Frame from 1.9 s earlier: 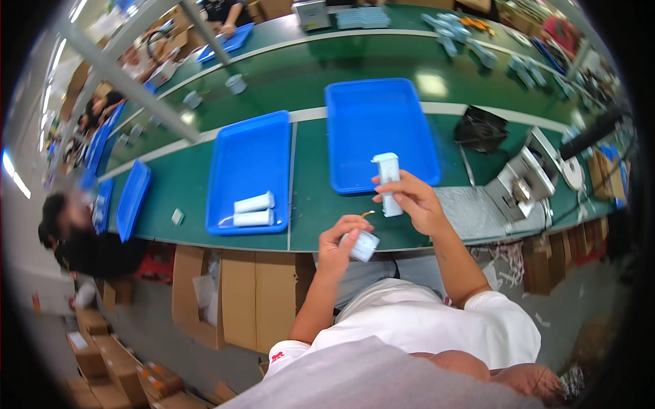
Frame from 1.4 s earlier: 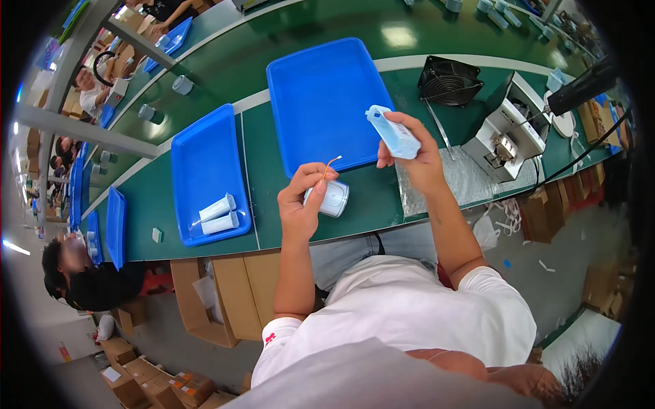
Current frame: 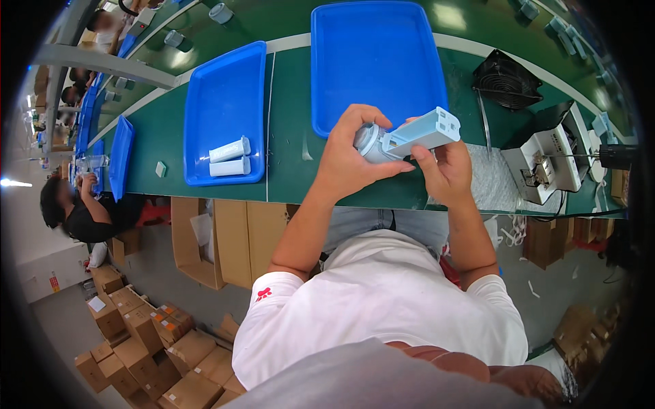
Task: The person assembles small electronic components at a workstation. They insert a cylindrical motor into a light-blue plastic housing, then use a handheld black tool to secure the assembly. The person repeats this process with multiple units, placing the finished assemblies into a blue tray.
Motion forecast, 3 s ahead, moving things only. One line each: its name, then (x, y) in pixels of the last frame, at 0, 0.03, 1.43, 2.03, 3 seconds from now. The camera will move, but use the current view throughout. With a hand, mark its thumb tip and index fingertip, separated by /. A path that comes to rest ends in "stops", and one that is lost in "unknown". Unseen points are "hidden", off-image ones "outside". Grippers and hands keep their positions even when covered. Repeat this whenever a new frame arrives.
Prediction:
light-blue cylindrical motor with wire: (372, 143) (373, 144) (385, 144) (398, 126) (428, 160)
light-blue plastic housing: (422, 132) (422, 132) (421, 133) (446, 117) (456, 137)
left hand: (403, 166)/(384, 124) (403, 165)/(385, 124) (415, 147)/(394, 103) (415, 141)/(410, 107) (432, 149)/(432, 142)
right hand: (410, 148)/(413, 121) (409, 147)/(413, 120) (403, 149)/(416, 128) (424, 134)/(427, 109) (442, 162)/(449, 139)

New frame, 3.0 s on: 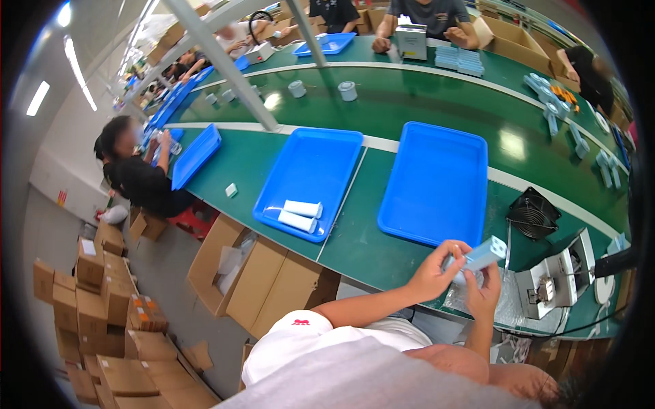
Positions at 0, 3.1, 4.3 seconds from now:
light-blue cylindrical motor with wire: (454, 269) (463, 278) (469, 281)
light-blue plastic housing: (481, 256) (491, 273) (499, 278)
left hand: (460, 261)/(461, 255) (467, 275)/(473, 266) (476, 272)/(479, 272)

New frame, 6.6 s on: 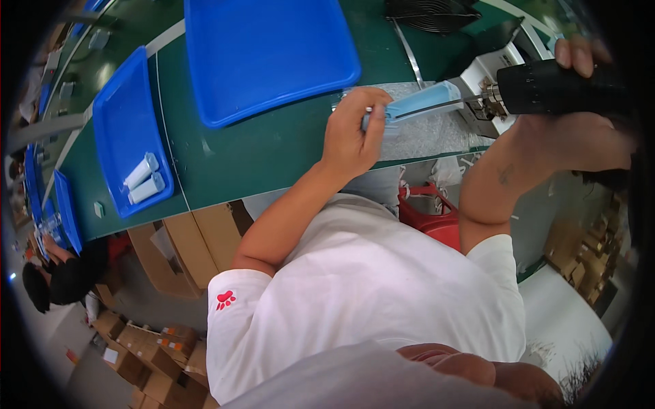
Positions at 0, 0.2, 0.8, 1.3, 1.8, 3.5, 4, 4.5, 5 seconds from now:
light-blue plastic housing: (422, 102) (424, 103) (412, 103) (409, 103) (419, 107) (406, 93) (399, 100) (423, 111) (425, 113)
black electric screwdriver: (565, 90) (555, 89) (551, 105) (605, 112) (571, 136) hidden (586, 105) (567, 104) (549, 104)
left hand: (379, 106)/(384, 103) (379, 106)/(388, 103) (369, 105)/(380, 106) (367, 105)/(377, 106) (377, 109)/(384, 107) (366, 98)/(376, 96) (365, 104)/(374, 104) (375, 108)/(383, 109) (376, 111)/(385, 108)

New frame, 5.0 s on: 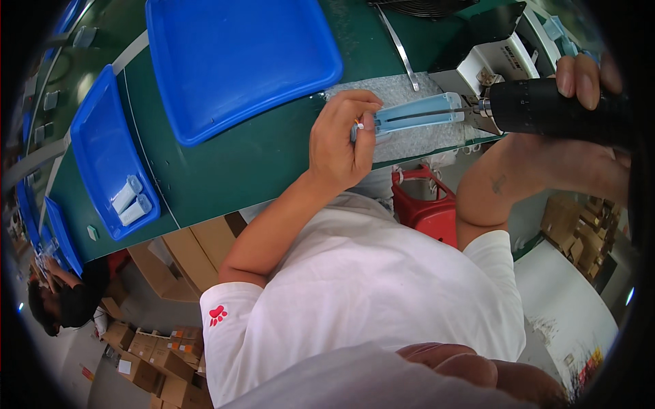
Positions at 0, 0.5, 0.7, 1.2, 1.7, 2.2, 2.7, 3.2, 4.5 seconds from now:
light-blue cylindrical motor with wire: (368, 133) (372, 140) (374, 136) (332, 167) (260, 147) (206, 119) outside outside hidden
light-blue plastic housing: (418, 112) (411, 123) (406, 108) (355, 118) (313, 119) (286, 104) outside outside outside
black electric screwdriver: (558, 108) (579, 142) (629, 159) hidden hidden hidden hidden hidden hidden
light-blue cylindrical motor with wire: outside outside outside outside outside outside outside outside (208, 78)
left hand: (363, 113)/(373, 109) (364, 116)/(373, 114) (361, 110)/(368, 107) (314, 123)/(321, 121) (266, 96)/(280, 88) (213, 68)/(203, 43) (196, 123)/(189, 114) (221, 129)/(212, 119) (183, 110)/(180, 107)

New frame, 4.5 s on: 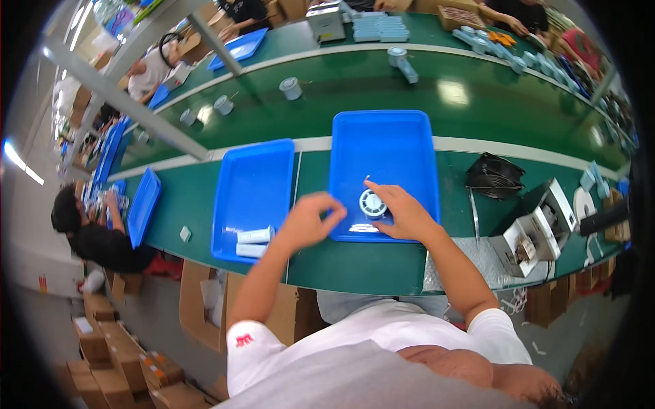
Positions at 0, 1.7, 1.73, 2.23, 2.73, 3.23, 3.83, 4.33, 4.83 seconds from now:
light-blue cylindrical motor with wire: (374, 203) (363, 167) stops
light-blue cylindrical motor with wire: (291, 88) (310, 282) (304, 287) (285, 300) (380, 263) (423, 266) (436, 268) stops
light-blue plastic housing: (255, 235) (255, 235) (255, 235) (257, 224) (470, 229) (484, 235) (477, 250) (475, 258) (467, 262)
left hand: (340, 212)/(338, 208) (327, 273)/(318, 249) (325, 279)/(316, 254) (312, 295)/(292, 274) (399, 259)/(388, 230) (430, 269)/(426, 236) (425, 273)/(426, 227) (423, 275)/(435, 235) (442, 269)/(438, 236)
right hand: (378, 223)/(367, 183) (332, 235)/(322, 212) (323, 231)/(313, 210) (271, 234)/(270, 217) (460, 231)/(464, 209) (479, 241)/(488, 214) (463, 259)/(484, 222) (459, 268)/(479, 236) (447, 272)/(469, 248)

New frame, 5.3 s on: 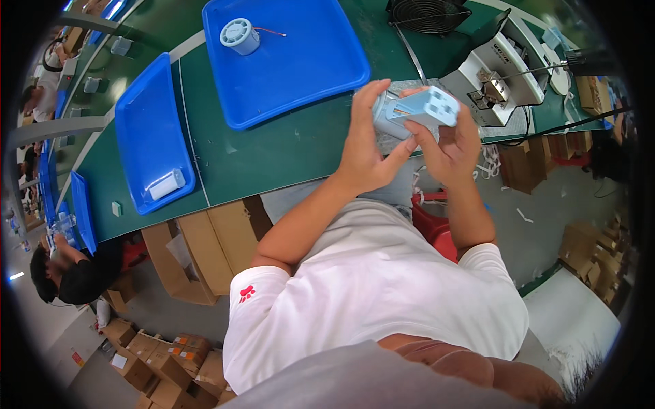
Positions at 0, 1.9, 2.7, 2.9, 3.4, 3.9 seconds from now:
black electric screwdriver: (594, 61) (592, 92) (581, 82) (579, 80) (572, 74) (554, 88)
light-blue plastic housing: (425, 107) (438, 129) (434, 112) stops
left hand: (410, 142)/(385, 89) (397, 113)/(404, 105) (393, 105)/(401, 106) stops

